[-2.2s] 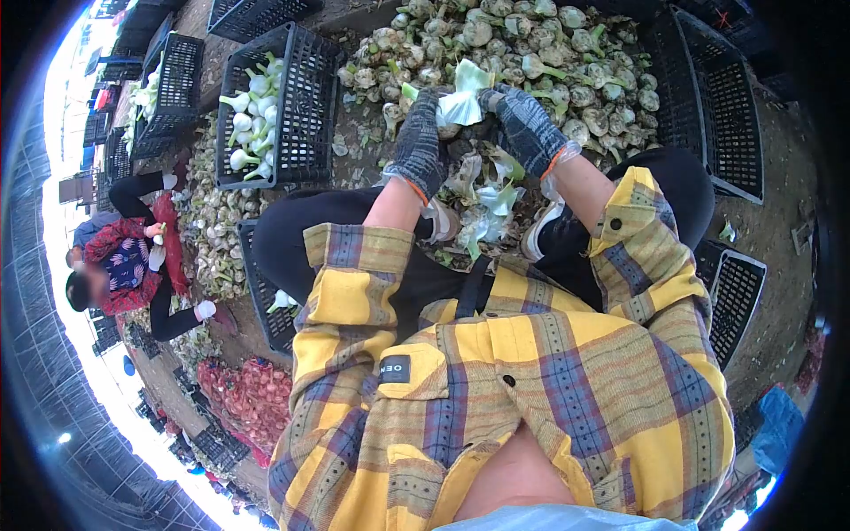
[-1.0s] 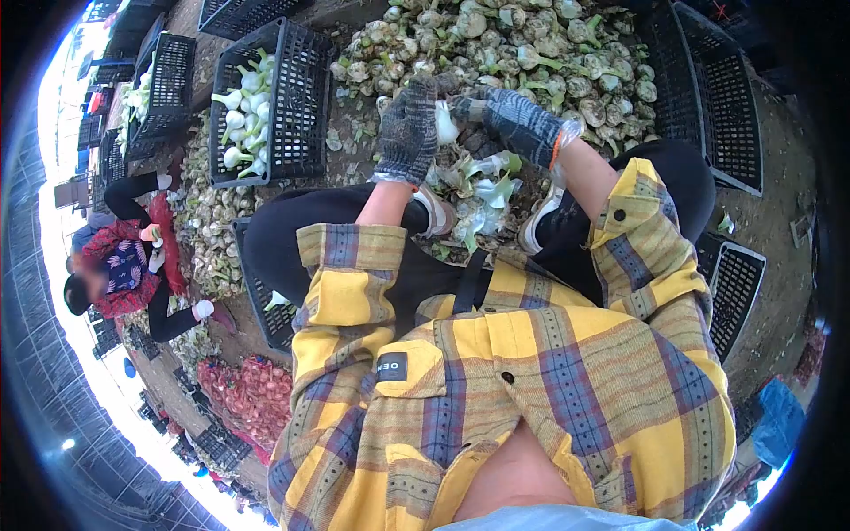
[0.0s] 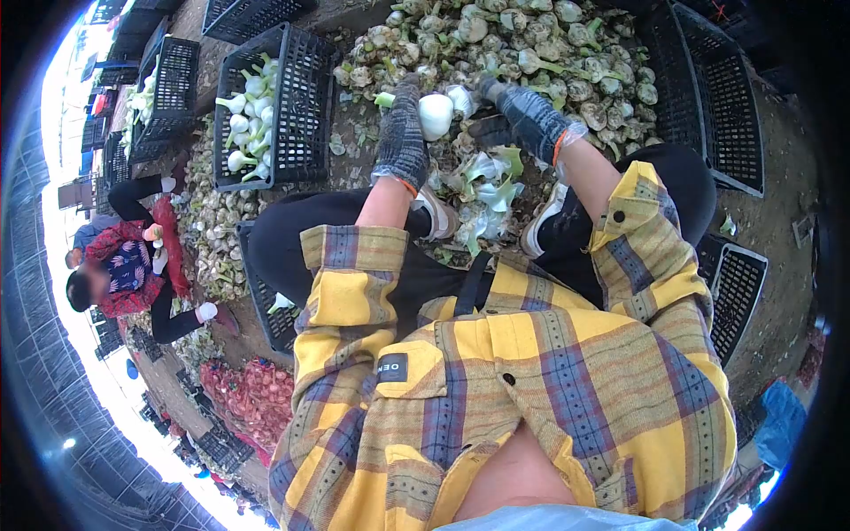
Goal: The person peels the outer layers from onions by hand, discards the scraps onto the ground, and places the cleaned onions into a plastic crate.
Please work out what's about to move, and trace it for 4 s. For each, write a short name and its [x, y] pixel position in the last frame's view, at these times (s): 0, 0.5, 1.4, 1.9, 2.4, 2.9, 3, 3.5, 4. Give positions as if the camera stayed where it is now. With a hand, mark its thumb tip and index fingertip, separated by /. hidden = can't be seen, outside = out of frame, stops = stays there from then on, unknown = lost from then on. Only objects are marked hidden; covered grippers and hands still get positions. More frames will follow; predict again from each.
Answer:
white onion with green stem: [432, 115] [431, 117] [436, 113] [404, 123] [227, 136] hidden hidden hidden hidden
white onion with green stem: hidden hidden hidden hidden hidden hidden hidden [404, 61] [448, 96]
left hand: [410, 85]/[421, 85] [407, 89]/[418, 97] [408, 84]/[414, 91] [365, 104]/[393, 103] [203, 131]/[217, 131] [376, 62]/[362, 58] [391, 60]/[375, 55] [427, 60]/[413, 49] [455, 89]/[445, 71]
right hand: [477, 91]/[470, 96] [474, 110]/[474, 101] [462, 114]/[463, 114] [466, 157]/[479, 149] [468, 178]/[465, 161] [459, 161]/[455, 143] [461, 159]/[458, 140] [460, 105]/[471, 89] [462, 99]/[474, 97]

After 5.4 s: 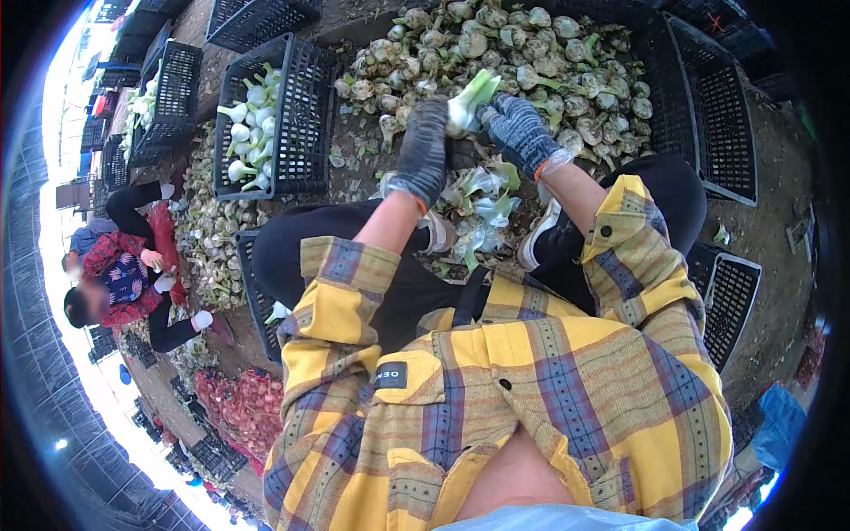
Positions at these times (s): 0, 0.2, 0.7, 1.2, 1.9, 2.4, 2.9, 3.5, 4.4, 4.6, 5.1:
white onion with green stem: [458, 117] [459, 116] [447, 120] [451, 123] [422, 107] [404, 122] [442, 136] stops
left hand: [447, 104]/[450, 104] [448, 109]/[464, 117] [450, 110]/[450, 106] [438, 106]/[451, 106] [405, 89]/[425, 92] [370, 87]/[388, 84] [436, 102]/[447, 86] [415, 92]/[425, 103] [419, 95]/[429, 98] [419, 92]/[428, 104] [421, 94]/[423, 97]
right hand: [483, 109]/[485, 112] [484, 109]/[488, 108] [480, 105]/[481, 99] [492, 104]/[478, 108] [507, 81]/[489, 79] [460, 178]/[459, 147] [466, 137]/[460, 139] [475, 118]/[480, 119] [458, 131]/[455, 141] [461, 132]/[456, 137] [459, 131]/[463, 126]

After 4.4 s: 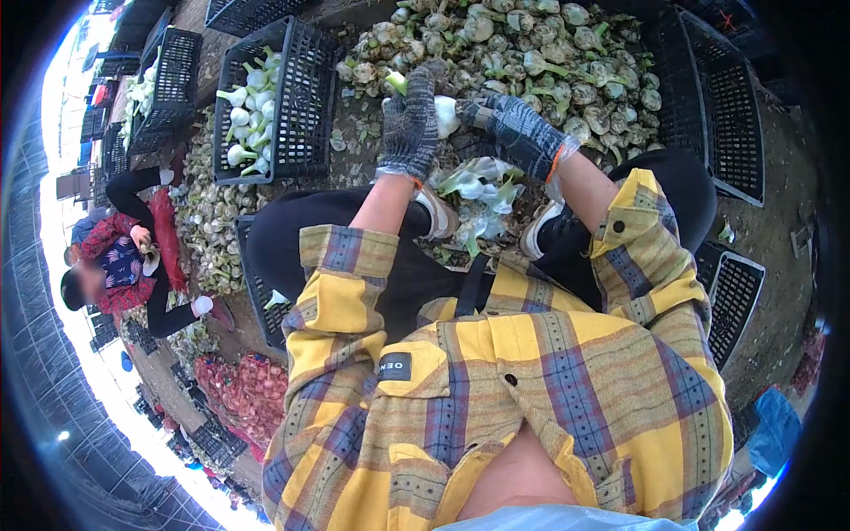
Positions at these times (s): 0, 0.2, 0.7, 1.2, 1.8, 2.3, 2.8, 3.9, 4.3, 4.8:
white onion with green stem: [442, 115] [443, 112] [443, 115] [422, 109] [411, 99] [429, 103] [371, 117] hidden hidden hidden
dirty onion with green stem: hidden hidden hidden hidden hidden hidden [406, 101] [428, 102] [463, 95] [458, 124]
left hand: [422, 76]/[433, 80] [422, 73]/[431, 86] [424, 75]/[426, 78] [388, 76]/[417, 77] [379, 79]/[415, 76] [406, 78]/[424, 87] [353, 98]/[367, 104] [428, 95]/[414, 81] [483, 91]/[471, 71] [473, 118]/[453, 85]
right hand: [463, 114]/[458, 124] [465, 116]/[460, 120] [463, 115]/[468, 110] [487, 97]/[490, 70] [463, 179]/[466, 166] [452, 137]/[451, 122] [468, 167]/[471, 152] [466, 147]/[469, 139] [485, 86]/[504, 72] [472, 98]/[481, 113]

